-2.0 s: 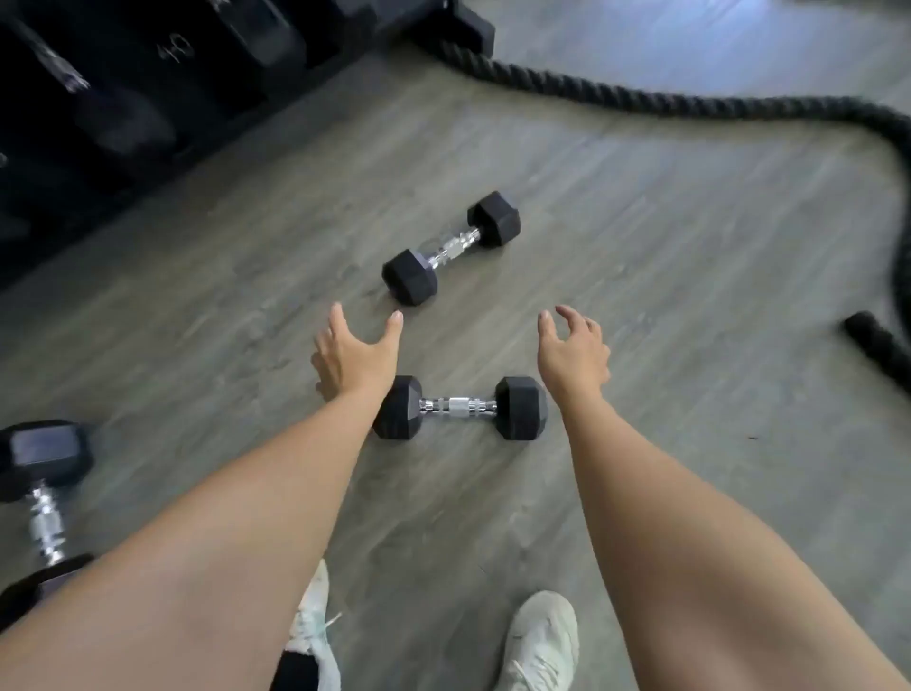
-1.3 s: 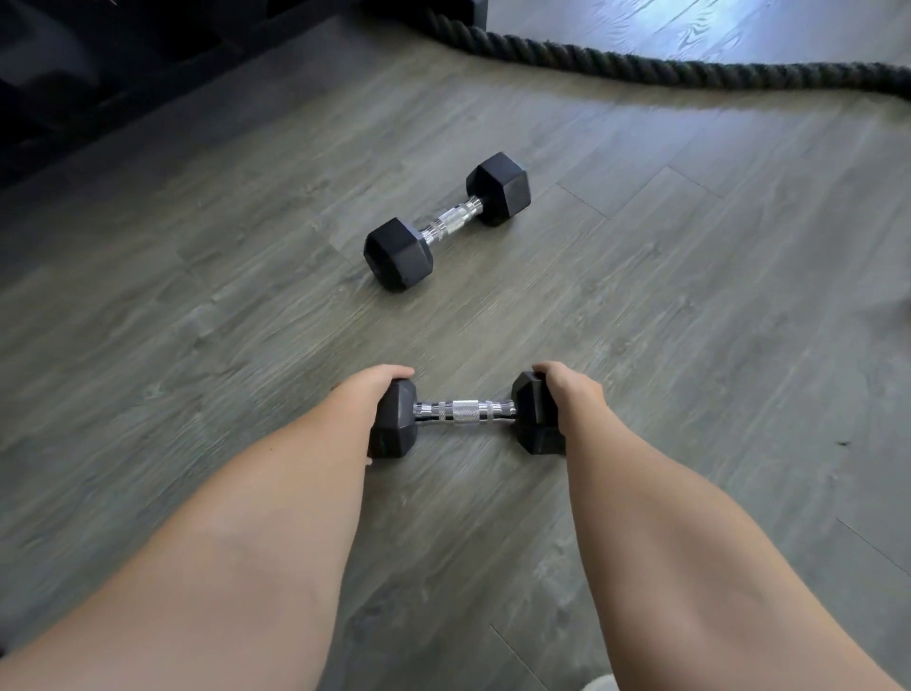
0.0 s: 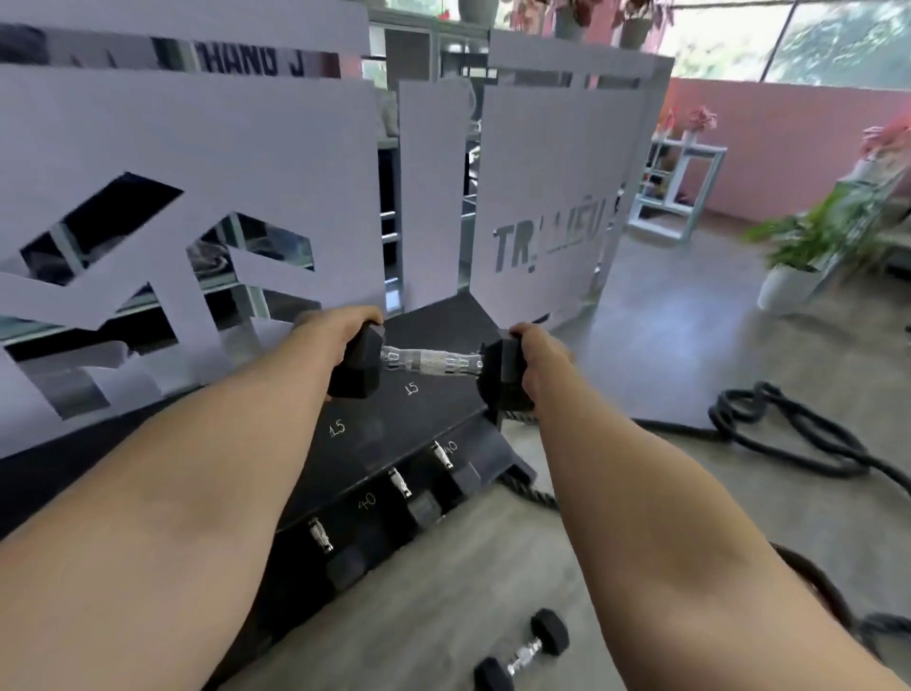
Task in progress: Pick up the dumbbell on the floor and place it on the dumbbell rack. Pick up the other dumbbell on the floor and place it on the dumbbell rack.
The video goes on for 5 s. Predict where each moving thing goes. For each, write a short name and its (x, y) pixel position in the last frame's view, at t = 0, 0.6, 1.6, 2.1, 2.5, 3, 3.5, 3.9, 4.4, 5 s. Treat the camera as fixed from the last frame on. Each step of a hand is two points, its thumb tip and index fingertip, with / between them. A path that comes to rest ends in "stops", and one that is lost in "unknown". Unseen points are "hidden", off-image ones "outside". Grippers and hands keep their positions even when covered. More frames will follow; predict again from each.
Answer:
small black hex dumbbell: (431, 363) (340, 365) (327, 404) (340, 425) stops
left hand: (391, 326)/(360, 338) (316, 332)/(286, 341) (314, 364)/(284, 371) (316, 383)/(296, 389) (315, 330)/(306, 340) (433, 296)/(422, 300) (516, 370)/(505, 370) (510, 473)/(515, 486) (493, 619)/(487, 638) (508, 658)/(490, 682)
right hand: (501, 330)/(511, 345) (390, 353)/(399, 366) (366, 402)/(366, 410) (365, 376)/(367, 385) (379, 341)/(380, 341) (490, 308)/(496, 306) (588, 384)/(596, 383) (593, 464)/(589, 469) (562, 577)/(557, 581) (544, 617)/(551, 627)

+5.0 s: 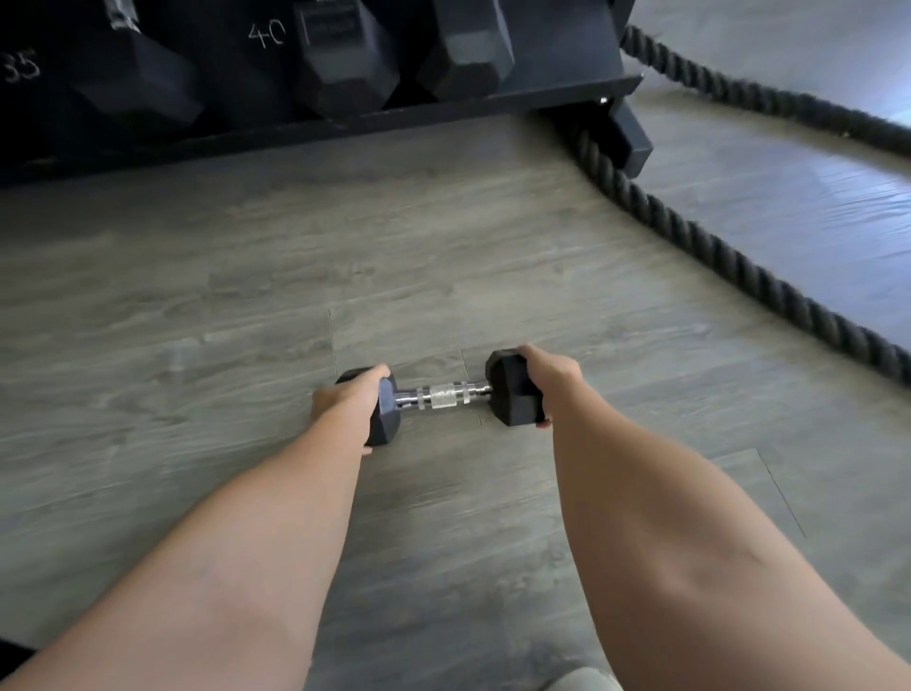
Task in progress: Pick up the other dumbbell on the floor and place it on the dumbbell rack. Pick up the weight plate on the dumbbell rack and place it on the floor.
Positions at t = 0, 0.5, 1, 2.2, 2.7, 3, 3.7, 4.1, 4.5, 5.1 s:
small black hex dumbbell: (443, 396) (443, 396) (334, 108) hidden outside outside outside stops
left hand: (399, 371)/(361, 393) (400, 377)/(382, 395) (198, 3)/(162, 85) unknown
right hand: (515, 349)/(524, 373) (501, 349)/(513, 369) (501, 23)/(527, 93) unknown

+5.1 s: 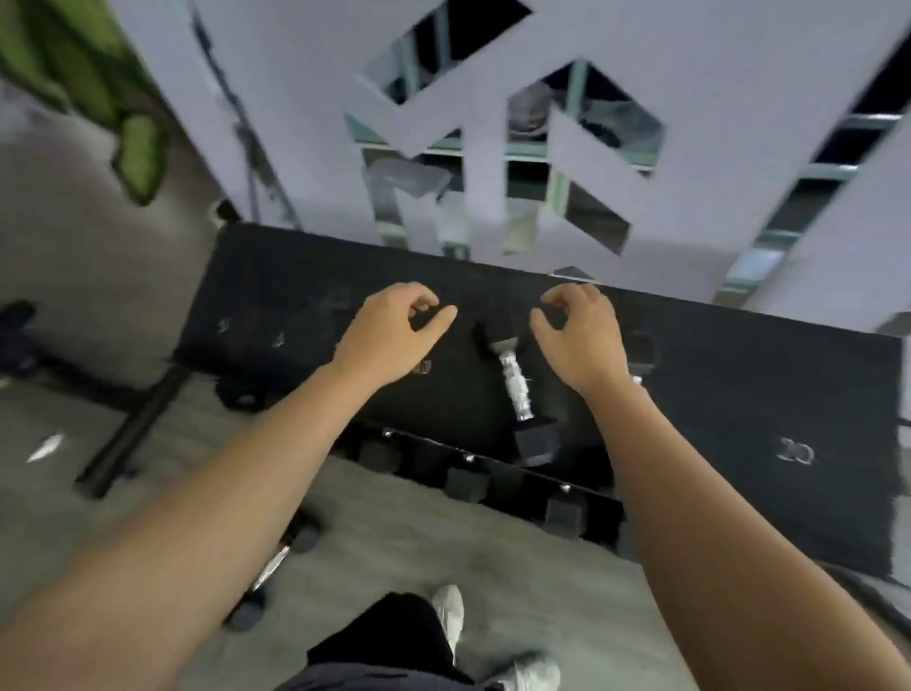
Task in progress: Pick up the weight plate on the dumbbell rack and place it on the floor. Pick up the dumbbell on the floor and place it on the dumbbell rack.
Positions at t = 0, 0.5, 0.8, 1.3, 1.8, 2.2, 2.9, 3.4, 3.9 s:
left hand: (451, 310)/(439, 312) outside outside outside outside outside/(10, 370) (206, 512)/(210, 509) (307, 533)/(315, 525) (309, 537)/(310, 535)
right hand: (534, 313)/(540, 303) (70, 456)/(78, 396) outside outside outside/(10, 279) outside (147, 618)/(145, 610) (243, 624)/(246, 618) (241, 619)/(249, 608)

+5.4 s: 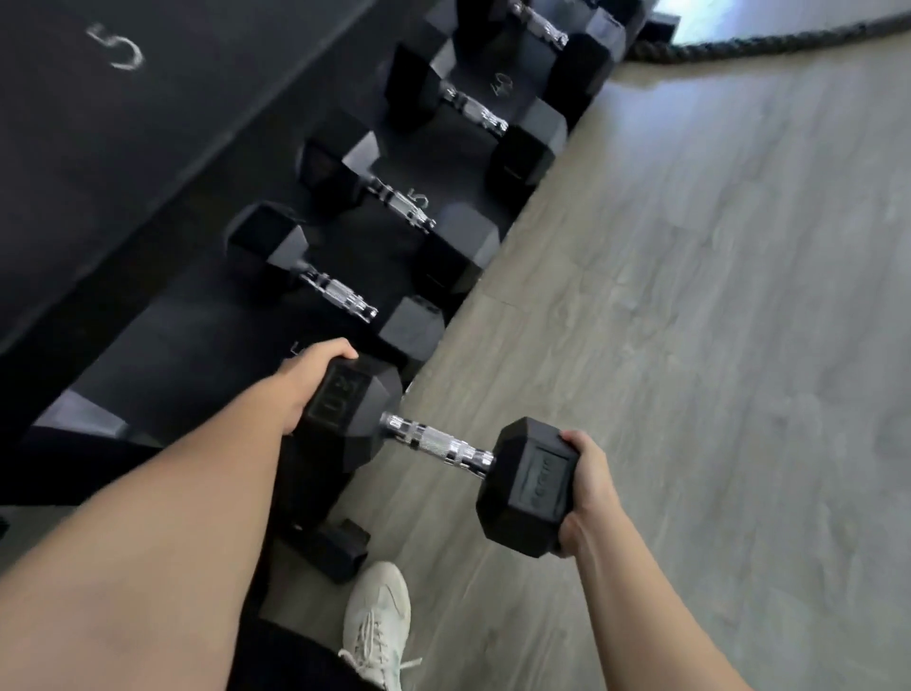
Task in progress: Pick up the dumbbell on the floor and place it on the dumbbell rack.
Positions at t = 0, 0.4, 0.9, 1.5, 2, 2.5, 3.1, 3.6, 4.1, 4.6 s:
large black hex dumbbell: (437, 445) (341, 372) (322, 389) (326, 390) (299, 381) (306, 393) (285, 386) (261, 384) (261, 394) (262, 394)
left hand: (359, 353)/(355, 374) (269, 298)/(261, 325) (261, 309)/(254, 332) (292, 354)/(241, 332) (263, 350)/(217, 338) (269, 352)/(217, 332) (251, 346)/(202, 318) (233, 340)/(169, 296) (239, 348)/(185, 300) (235, 347)/(174, 300)
right hand: (549, 434)/(531, 453) (440, 349)/(429, 361) (424, 378)/(412, 388) (424, 369)/(421, 385) (393, 362)/(390, 373) (396, 382)/(406, 378) (366, 416)/(380, 378) (336, 416)/(353, 384) (309, 431)/(346, 394) (315, 400)/(336, 378)

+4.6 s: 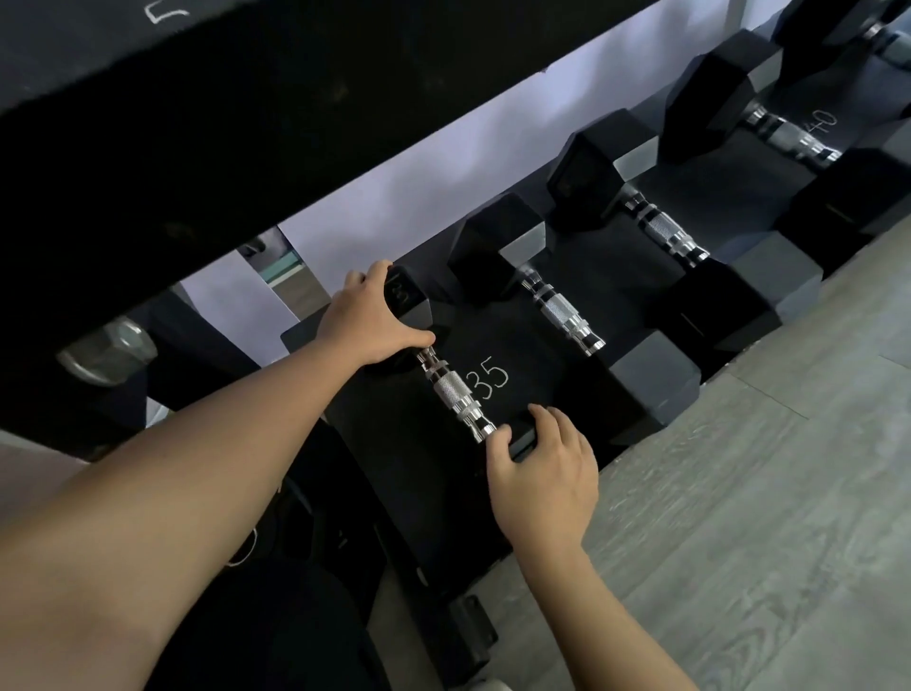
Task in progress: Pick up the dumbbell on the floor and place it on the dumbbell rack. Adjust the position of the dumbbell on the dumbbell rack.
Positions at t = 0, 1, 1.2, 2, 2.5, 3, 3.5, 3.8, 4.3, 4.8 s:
large black hex dumbbell: (454, 392) (476, 358) (476, 358) (476, 358) hidden hidden hidden hidden hidden hidden
left hand: (433, 337)/(393, 273) (855, 183)/(809, 199) unknown
right hand: (504, 425)/(532, 406) outside unknown

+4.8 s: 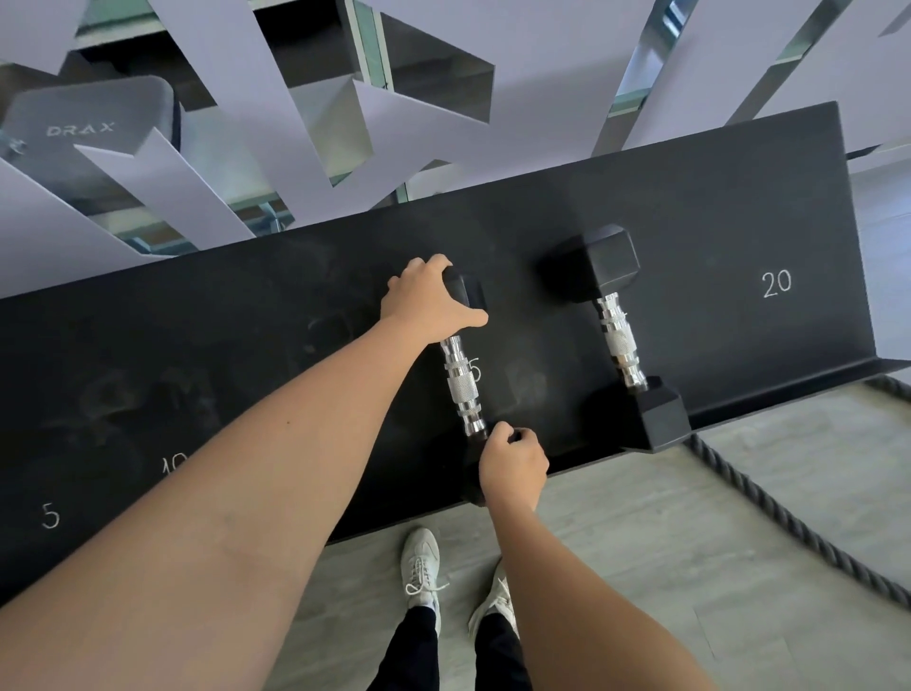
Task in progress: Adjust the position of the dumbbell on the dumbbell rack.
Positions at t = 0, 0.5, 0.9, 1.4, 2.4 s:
small black hex dumbbell: (461, 385) (471, 400) stops
small black hex dumbbell: (619, 339) (619, 339) (621, 336) (616, 342) (639, 335)
left hand: (483, 314)/(447, 261) (543, 207)/(507, 183) (655, 254)/(610, 209) (625, 291)/(604, 223) (654, 277)/(617, 216)
right hand: (508, 430)/(497, 437) (613, 272)/(620, 264) (679, 347)/(670, 344) (610, 414)/(659, 369) (646, 368)/(668, 357)

